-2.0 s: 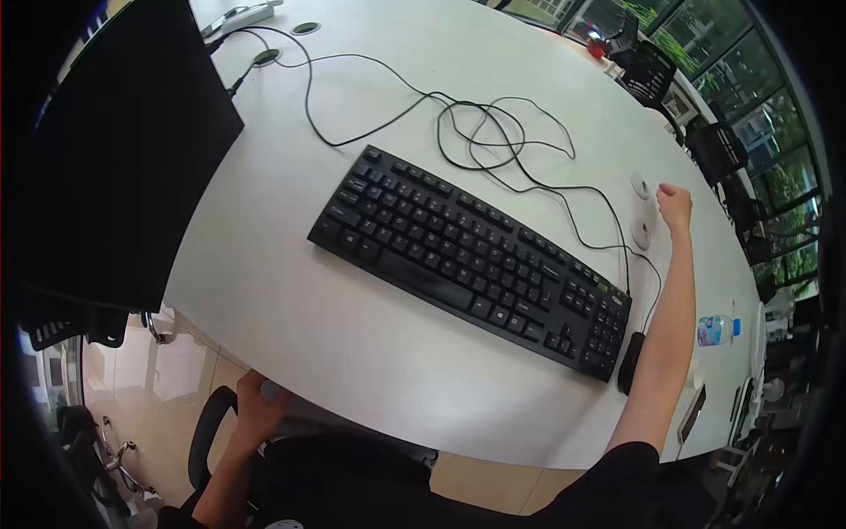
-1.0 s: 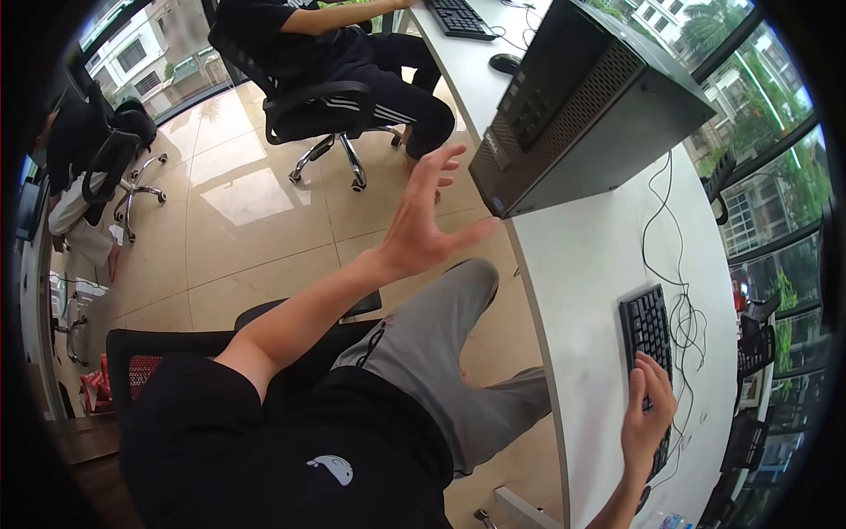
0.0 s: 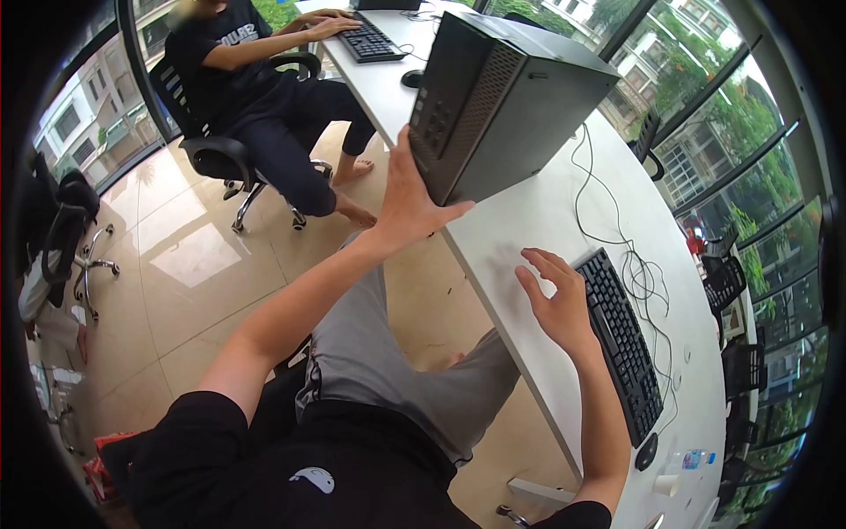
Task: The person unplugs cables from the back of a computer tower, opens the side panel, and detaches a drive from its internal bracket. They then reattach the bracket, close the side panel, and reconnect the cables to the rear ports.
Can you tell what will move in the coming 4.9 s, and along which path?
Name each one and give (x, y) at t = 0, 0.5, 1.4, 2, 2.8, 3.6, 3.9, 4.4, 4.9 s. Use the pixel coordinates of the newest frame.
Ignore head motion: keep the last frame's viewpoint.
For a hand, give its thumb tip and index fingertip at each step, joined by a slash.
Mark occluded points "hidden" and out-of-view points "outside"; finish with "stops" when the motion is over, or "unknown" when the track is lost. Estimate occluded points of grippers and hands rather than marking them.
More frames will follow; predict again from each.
black computer tower: (502, 106) (484, 126) (459, 130) (450, 132) (462, 128) stops
black USB mouse cable: (634, 262) (634, 262) (635, 258) (636, 254) (641, 256) (658, 247) (656, 245) (646, 253) (661, 225)
black USB keyboard cable: (580, 227) (580, 227) (580, 227) (580, 227) (580, 227) (580, 227) (580, 227) (580, 227) (605, 223)
left hand: (466, 201)/(406, 125) (466, 230)/(419, 157) (421, 238)/(390, 168) (422, 242)/(403, 180) (431, 232)/(421, 199) (424, 237)/(402, 184) (428, 233)/(412, 190) (432, 231)/(425, 199) (431, 232)/(426, 203)
right hand: (521, 273)/(525, 254) (574, 245)/(574, 234) (552, 157)/(551, 166) (553, 153)/(557, 164) (562, 169)/(567, 188) (590, 143)/(587, 147) (589, 147)/(588, 149) (586, 184)/(585, 197) (586, 136)/(576, 154)

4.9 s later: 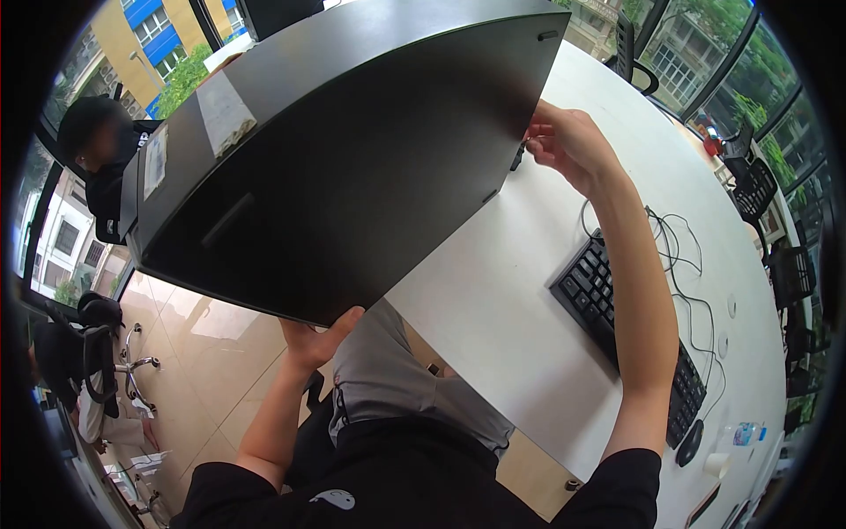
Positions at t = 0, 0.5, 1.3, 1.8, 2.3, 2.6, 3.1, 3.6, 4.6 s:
black computer tower: (350, 152) (342, 159) (359, 153) (364, 157) (357, 160) (357, 161) (375, 152) (388, 148) (487, 178)
black USB keyboard cable: (584, 218) (579, 215) (586, 204) (586, 206) (585, 204) (585, 201) (584, 201) (595, 243) (595, 243)
left hand: (354, 308)/(334, 281) (355, 310)/(339, 288) (358, 313)/(284, 257) (357, 314)/(300, 261) (358, 312)/(343, 292) (359, 313)/(344, 292) (361, 316)/(304, 263) (359, 309)/(256, 260) (316, 303)/(318, 245)
right hand: (522, 97)/(518, 126) (529, 102)/(530, 113) (584, 109)/(582, 123) (593, 75)/(585, 91) (558, 159)/(563, 156) (590, 122)/(591, 129) (582, 133)/(588, 119) (562, 124)/(566, 100) (582, 229)/(541, 190)

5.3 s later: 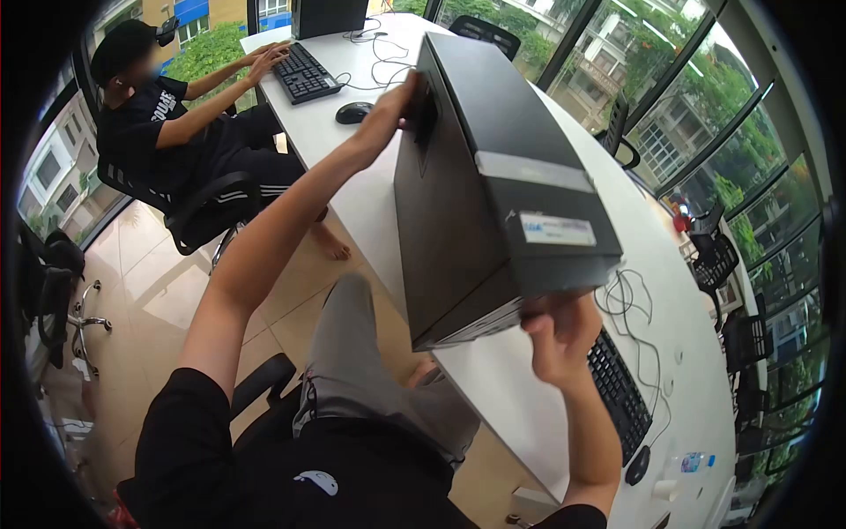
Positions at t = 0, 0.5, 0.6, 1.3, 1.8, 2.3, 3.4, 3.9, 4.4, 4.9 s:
black computer tower: (496, 205) (501, 159) (503, 155) (513, 144) (504, 149) (503, 165) stops
computer side panel: (443, 212) (495, 179) (496, 173) (506, 168) (495, 174) (421, 280) (403, 306) stops
left hand: (414, 76)/(431, 108) (398, 86)/(390, 105) (402, 88)/(390, 105) (483, 133)/(391, 46) (445, 149)/(355, 57) (362, 274)/(253, 190) (285, 354)/(275, 300) (332, 226)/(347, 190) (300, 467)/(327, 137) (313, 431)/(315, 293)
right hand: (514, 317)/(534, 269) (597, 215)/(591, 199) (598, 208)/(591, 194) (641, 201)/(648, 186) (616, 220)/(641, 195) (554, 379)/(543, 361) (470, 411)/(464, 403) (575, 319)/(584, 293) (746, 363)/(782, 310) outside/(710, 521)

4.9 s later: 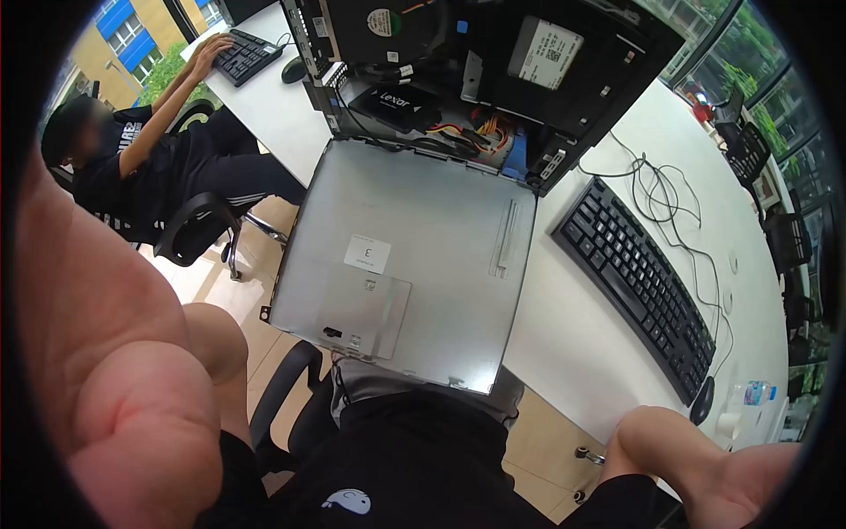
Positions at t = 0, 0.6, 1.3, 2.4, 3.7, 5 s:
black computer tower: (476, 73) (476, 73) (472, 50) (473, 45) (469, 67) (469, 67)
black optical drive with white label: (546, 58) (546, 58) (548, 59) (542, 61) (469, 238) (462, 233)
black Lexar SSD: (395, 103) (395, 103) (395, 103) (395, 103) (395, 103) (413, 150)

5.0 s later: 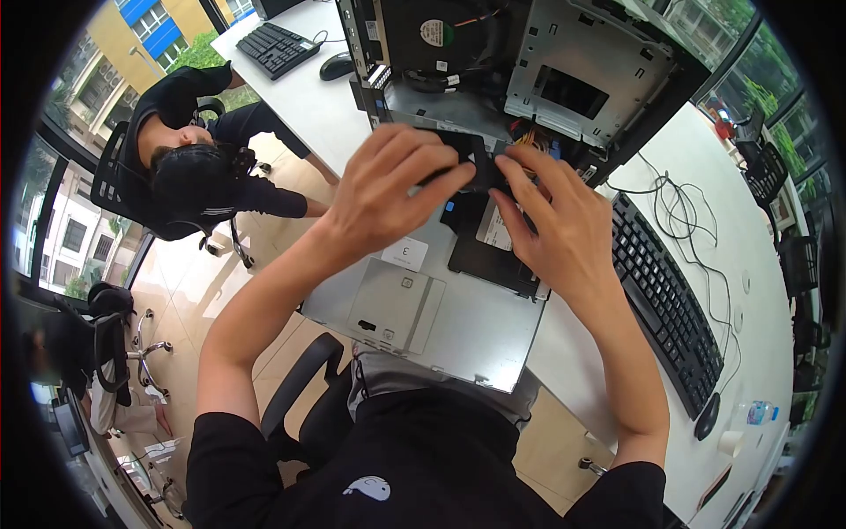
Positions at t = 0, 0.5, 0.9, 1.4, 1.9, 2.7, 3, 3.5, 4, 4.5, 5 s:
black Lexar SSD: (456, 156) (431, 196) (364, 194) (397, 216) (394, 208) stops
black SATA data cable: hidden (403, 156) (423, 162) stops
multicolored SATA power cable: (524, 140) (521, 159) (510, 161) stops
left hand: (442, 180)/(466, 166) (413, 209)/(434, 194) (349, 203)/(358, 188) (388, 232)/(405, 215) (373, 235)/(383, 187) (360, 216)/(372, 177) (371, 215)/(385, 175) (366, 274)/(359, 229) (382, 265)/(383, 217) (406, 253)/(414, 200) (405, 247)/(414, 193)
right hand: (504, 196)/(505, 165) (491, 212)/(481, 189) (488, 193)/(486, 148) (471, 238)/(475, 218) (554, 215)/(561, 193) (591, 225)/(603, 203) (608, 218)/(619, 198) (612, 278)/(622, 245) (605, 287)/(618, 256) (600, 278)/(612, 250) (580, 276)/(590, 250)

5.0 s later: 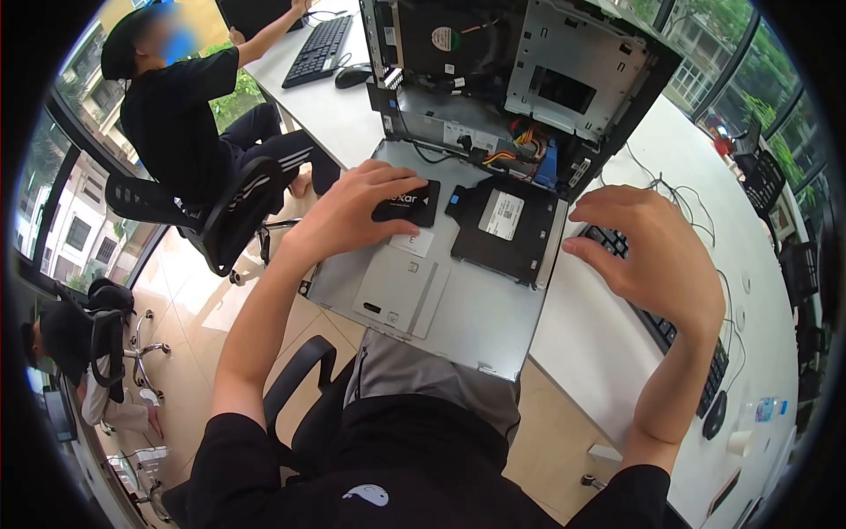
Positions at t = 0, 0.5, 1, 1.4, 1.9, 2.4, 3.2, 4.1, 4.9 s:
black Lexar SSD: (404, 201) (407, 196) (423, 202) (424, 195) (418, 183) (420, 176) (415, 177) (410, 183) (375, 152)
black SATA data cable: (432, 160) (432, 160) (432, 160) (424, 144) (430, 144) (443, 158) (448, 159) (456, 168) (424, 157)
multicolored SATA power cable: (509, 155) (509, 155) (508, 142) (512, 143) (510, 143) (514, 150) (507, 147) (510, 147) (492, 160)
left hand: (411, 233)/(422, 183) (409, 225)/(421, 176) (417, 229)/(424, 184) (417, 221)/(423, 174) (415, 202)/(424, 154) (408, 196)/(418, 144) (412, 201)/(419, 147) (421, 206)/(425, 154) (385, 167)/(386, 119)
right hand: (578, 245)/(585, 223) (528, 218)/(535, 197) (468, 195)/(470, 149) (460, 176)/(465, 145) (471, 169)/(474, 151) (449, 184)/(453, 168) (453, 176)/(453, 159) (458, 181)/(454, 165) (501, 167)/(497, 140)

